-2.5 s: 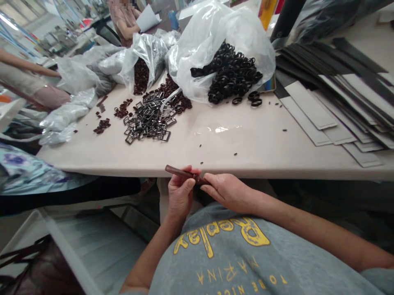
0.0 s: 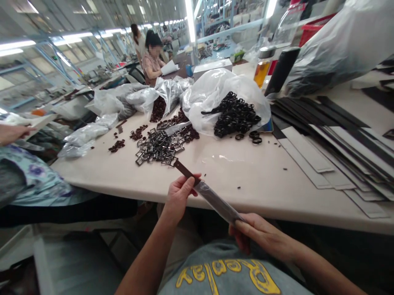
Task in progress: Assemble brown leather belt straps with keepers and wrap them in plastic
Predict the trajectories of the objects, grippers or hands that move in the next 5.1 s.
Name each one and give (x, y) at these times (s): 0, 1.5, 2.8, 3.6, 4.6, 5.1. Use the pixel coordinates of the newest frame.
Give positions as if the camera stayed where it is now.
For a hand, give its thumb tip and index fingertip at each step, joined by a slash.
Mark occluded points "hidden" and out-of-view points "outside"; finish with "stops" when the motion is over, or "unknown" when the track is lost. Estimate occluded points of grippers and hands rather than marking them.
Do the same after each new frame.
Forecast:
brown leather strap in plastic wrap: (212, 198) (220, 195) (205, 191) (206, 207) (196, 205) (201, 180)
small brown leather keeper loop: hidden hidden (202, 188) (203, 200) (200, 207) hidden
left hand: (193, 178)/(198, 177) (195, 153)/(196, 153) (203, 192)/(198, 188) (207, 207)/(205, 202) (205, 212)/(203, 209) (213, 199)/(215, 186)
right hand: (233, 222)/(233, 238) (225, 195)/(226, 205) (208, 197)/(211, 208) (210, 215)/(210, 220) (209, 221)/(211, 224) (185, 150)/(186, 160)

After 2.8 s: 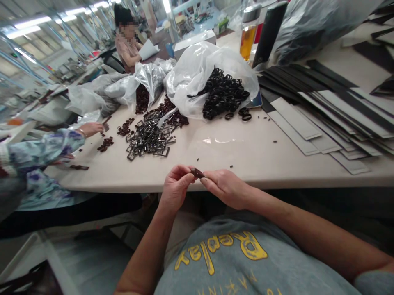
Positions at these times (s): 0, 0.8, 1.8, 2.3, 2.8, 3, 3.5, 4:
brown leather strap in plastic wrap: (198, 174) (202, 189) (193, 188) (192, 163) (57, 132) (75, 128) (81, 143) (81, 143)
clear narrow plastic sleeve: (168, 116) (168, 116) (168, 116) (168, 116) (168, 116) (168, 116) (168, 115) (166, 159)
small brown leather keeper loop: (192, 170) (195, 182) (194, 189) hidden hidden hidden hidden hidden
left hand: (193, 174)/(189, 172) (200, 187)/(198, 183) (198, 193)/(198, 190) (204, 179)/(207, 167) (53, 112)/(33, 112) (68, 111)/(45, 107) (167, 118)/(167, 122) (165, 171)/(170, 174)
right hand: (200, 179)/(204, 188) (205, 195)/(205, 199) (205, 201)/(207, 203) (165, 134)/(171, 145) (231, 161)/(225, 162) (234, 168)/(228, 169) (232, 171)/(227, 171) (191, 178)/(188, 180)

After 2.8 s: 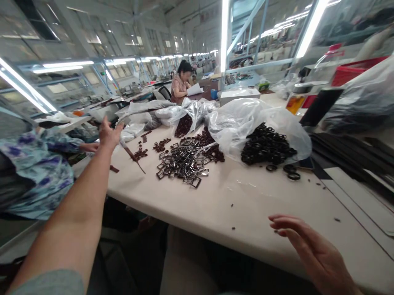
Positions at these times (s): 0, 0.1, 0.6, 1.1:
brown leather strap in plastic wrap: (118, 137) (130, 137) (129, 150) (129, 150)
clear narrow plastic sleeve: (207, 147) (207, 147) (207, 148) (207, 197)
left hand: (125, 123)/(113, 119) (134, 124)/(121, 117) (205, 150)/(204, 153) (203, 210)/(205, 214)
right hand: (287, 229)/(275, 226) (288, 240)/(277, 237) (283, 242)/(275, 239) (233, 231)/(224, 231)

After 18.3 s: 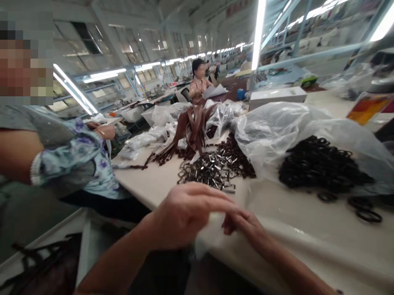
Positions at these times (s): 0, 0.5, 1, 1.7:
clear narrow plastic sleeve: (212, 225) (225, 231) (226, 263) (195, 276)
right hand: (229, 209)/(226, 225) (231, 214)/(220, 226) (231, 229)/(218, 226) (199, 282)/(193, 279)

